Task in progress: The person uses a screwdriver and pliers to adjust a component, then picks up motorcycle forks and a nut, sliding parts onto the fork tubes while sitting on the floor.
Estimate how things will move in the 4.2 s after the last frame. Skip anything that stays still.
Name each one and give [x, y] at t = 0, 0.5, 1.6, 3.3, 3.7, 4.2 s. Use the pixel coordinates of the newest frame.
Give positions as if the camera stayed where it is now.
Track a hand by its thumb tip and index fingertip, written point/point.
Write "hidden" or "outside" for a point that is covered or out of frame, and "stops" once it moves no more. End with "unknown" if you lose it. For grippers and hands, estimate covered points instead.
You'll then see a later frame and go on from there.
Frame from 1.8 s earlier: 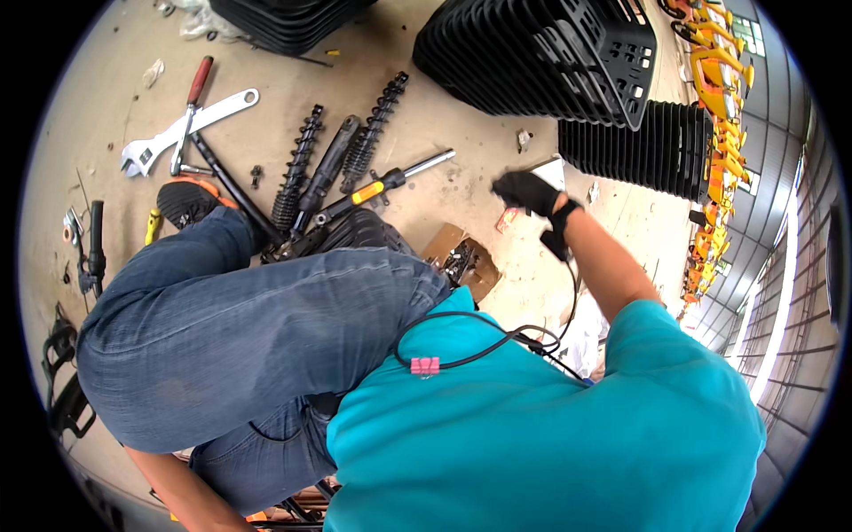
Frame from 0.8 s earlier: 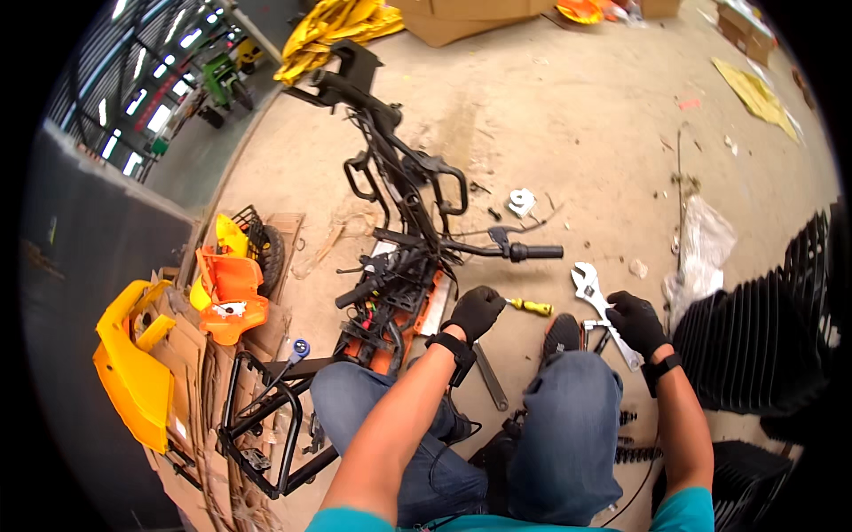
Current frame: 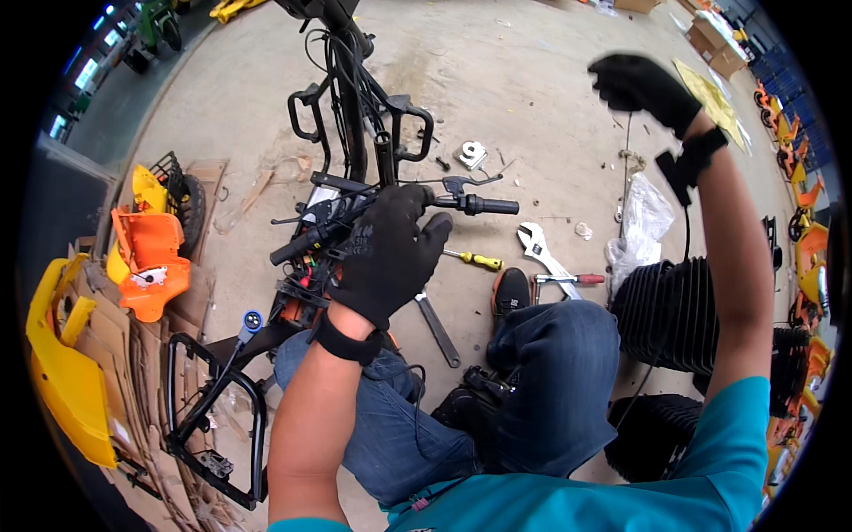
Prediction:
left hand: [439, 222]/[427, 199] [431, 239]/[414, 218] [458, 237]/[453, 225] [445, 285]/[431, 251] [422, 279]/[406, 247] [425, 276]/[405, 261]
right hand: [598, 70]/[585, 71] [473, 8]/[480, 17] [467, 204]/[466, 200] [468, 156]/[473, 138] [462, 163]/[464, 152] [473, 161]/[475, 153]

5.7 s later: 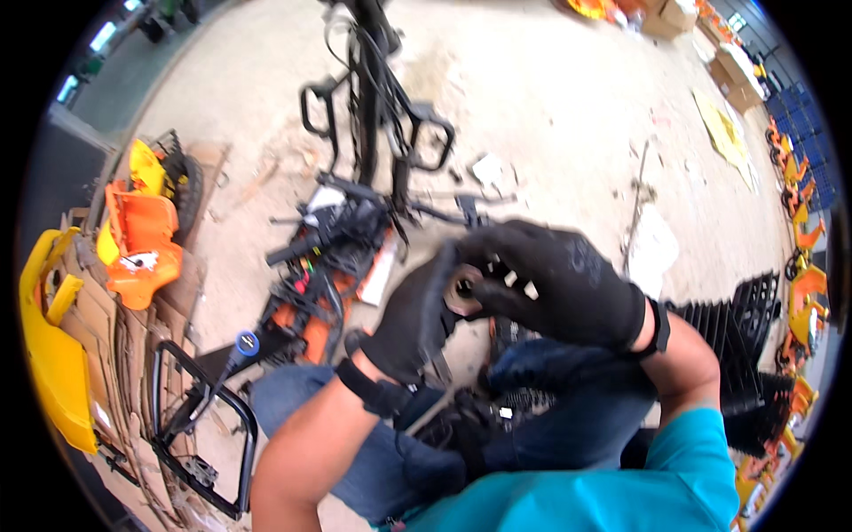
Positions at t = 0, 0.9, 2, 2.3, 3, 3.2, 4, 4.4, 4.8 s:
large flanged metal nut: [463, 289] [434, 303] [427, 262] [420, 228] [445, 201] [457, 229] [477, 265] [237, 247] hidden
dark metal collar ring: [432, 139] [432, 139] [432, 139] hidden hidden hidden [524, 190] hidden hidden
short black bolt: [455, 176] hidden hidden hidden hidden [431, 156] hidden hidden hidden
left hand: [463, 261]/[483, 253] [422, 269]/[448, 285] [395, 239]/[426, 244] [409, 210]/[418, 223] [458, 199]/[455, 203] [466, 225]/[465, 226] [425, 223]/[484, 227] [210, 195]/[290, 155] unknown
right hand: [481, 291]/[466, 249] [456, 179]/[447, 174] [440, 154]/[440, 158] [434, 142]/[432, 143] [432, 141]/[430, 140] [434, 164]/[428, 161] [549, 249]/[546, 226] [538, 81]/[451, 98] unknown

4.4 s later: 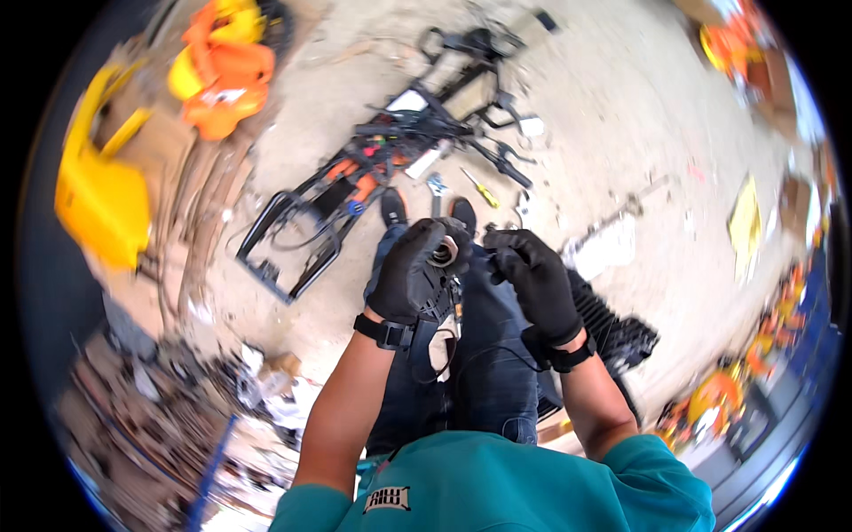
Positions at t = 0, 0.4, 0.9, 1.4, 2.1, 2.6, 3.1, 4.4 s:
black motorcycle front fork: hidden [124, 258] [124, 258] [124, 258] [124, 258] [124, 258] [112, 247] [214, 317]
large flanged metal nut: [442, 251] [336, 364] [280, 393] hidden hidden hidden hidden hidden
left hand: [432, 229]/[456, 231] [323, 353]/[332, 340] [260, 390]/[265, 374] [236, 419]/[236, 411] [212, 420]/[212, 414] [181, 402]/[182, 402] [168, 395]/[170, 395] [150, 352]/[155, 351]
right hand: [501, 258]/[490, 244] [452, 291]/[430, 265] [287, 343]/[286, 338] [195, 344]/[204, 343] [111, 274]/[115, 274] [117, 211]/[122, 199] [113, 215]/[117, 208] [207, 317]/[207, 316]

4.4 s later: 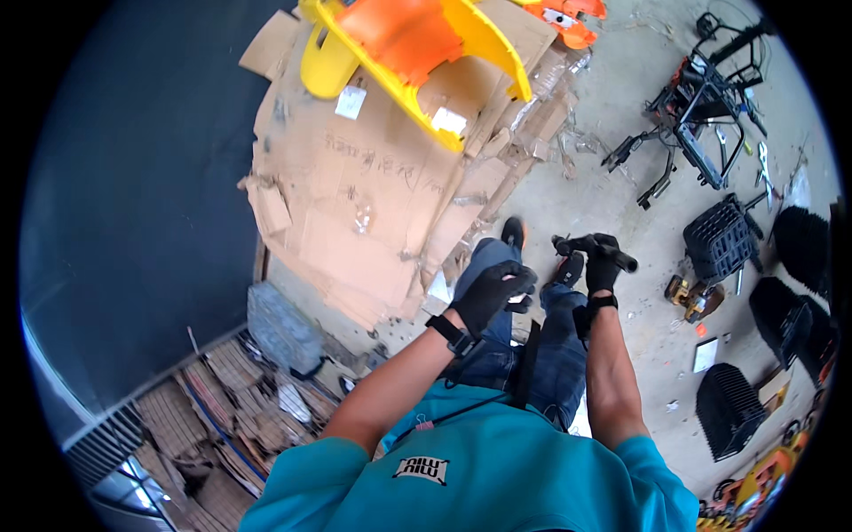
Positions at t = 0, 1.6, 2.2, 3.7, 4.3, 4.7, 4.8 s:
black motorcycle front fork: [590, 247] [524, 291] [519, 292] [560, 306] [553, 289] [545, 308] [544, 311]
large flanged metal nut: hidden [524, 262] [532, 236] hidden [531, 311] [498, 294] [499, 295]
left hand: [529, 278]/[533, 279] [524, 261]/[532, 268] [546, 241]/[545, 245] [529, 369]/[531, 367] [540, 319]/[546, 331] [509, 302]/[527, 313] [509, 302]/[527, 314]
right hand: [587, 244]/[585, 244] [519, 280]/[521, 283] [513, 285]/[515, 289] [546, 285]/[550, 290] [539, 277]/[545, 284] [532, 290]/[542, 291] [532, 290]/[542, 291]

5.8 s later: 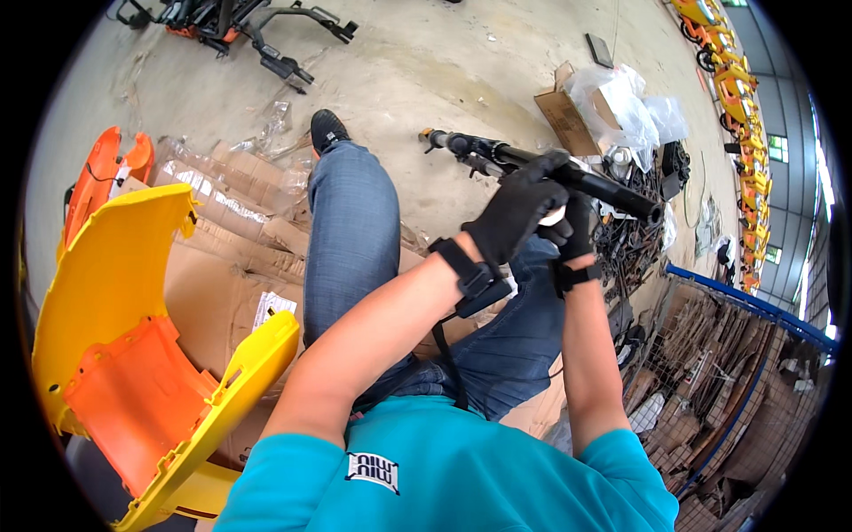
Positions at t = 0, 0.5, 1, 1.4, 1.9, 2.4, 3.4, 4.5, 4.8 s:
black motorcycle front fork: [522, 161] [533, 135] [529, 145] [540, 148] [545, 143] [541, 142] [575, 114] [593, 152] [599, 150]
large flanged metal nut: [551, 213] [570, 186] [568, 200] [567, 195] [569, 181] [564, 178] [554, 164] [593, 193] [595, 185]
dark metal collar ring: hidden hidden hidden hidden [565, 182] [571, 188] [514, 390] hidden hidden
left hand: [563, 188]/[566, 160] [578, 163]/[581, 136] [577, 180]/[578, 141] [582, 177]/[579, 144] [577, 171]/[587, 142] [572, 153]/[584, 144] [552, 133]/[574, 131] [564, 119]/[592, 136] [566, 123]/[592, 140]
right hand: [558, 182]/[547, 169] [629, 186]/[627, 170] [584, 217]/[605, 193] [563, 218]/[598, 184] [555, 204]/[588, 176] [555, 202]/[583, 182] [506, 388]/[517, 383] [573, 202]/[609, 185] [572, 198]/[610, 177]

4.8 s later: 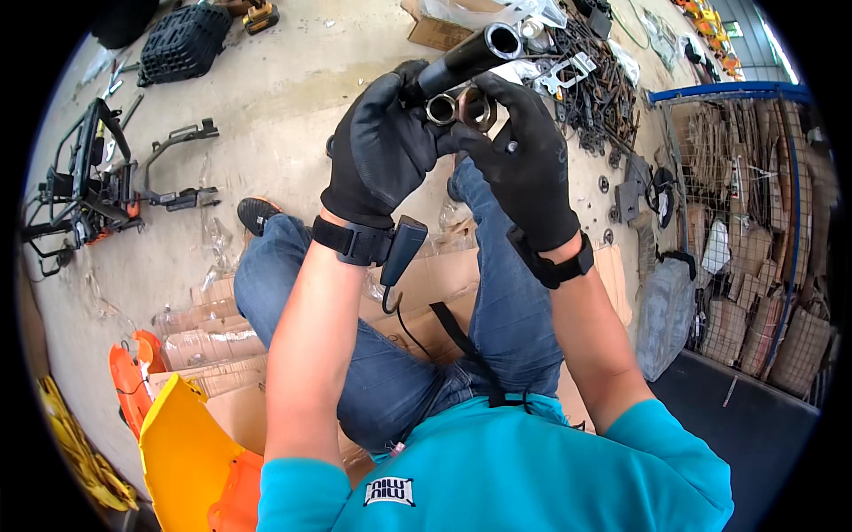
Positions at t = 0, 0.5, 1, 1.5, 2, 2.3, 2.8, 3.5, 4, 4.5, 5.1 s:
black motorcycle front fork: [446, 73] [442, 77] [430, 88] [384, 112] [380, 117] [379, 117] [383, 114] [389, 100] stops
large flanged metal nut: [477, 109] [512, 117] [520, 50] [462, 63] [463, 62] [467, 60] [466, 48] [459, 30] [461, 34] [464, 34] [467, 29]
short black bolt: [511, 146] [542, 134] [592, 116] [539, 101] hidden hidden hidden hidden hidden hidden hidden
left hand: [385, 80]/[429, 69] [394, 81]/[433, 65] [394, 83]/[427, 65] [397, 83]/[435, 63] [390, 75]/[432, 58] [395, 73]/[438, 59] [413, 72]/[433, 57] [430, 93]/[413, 63] stops
right hand: [464, 142]/[486, 89] [551, 114]/[503, 98] [516, 104]/[532, 11] [459, 100]/[484, 8] [454, 93]/[474, 30] [460, 91]/[478, 33] [464, 72]/[473, 23] [456, 57]/[461, 2] [459, 67]/[472, 21] [454, 63]/[475, 31] [472, 88]/[483, 54]

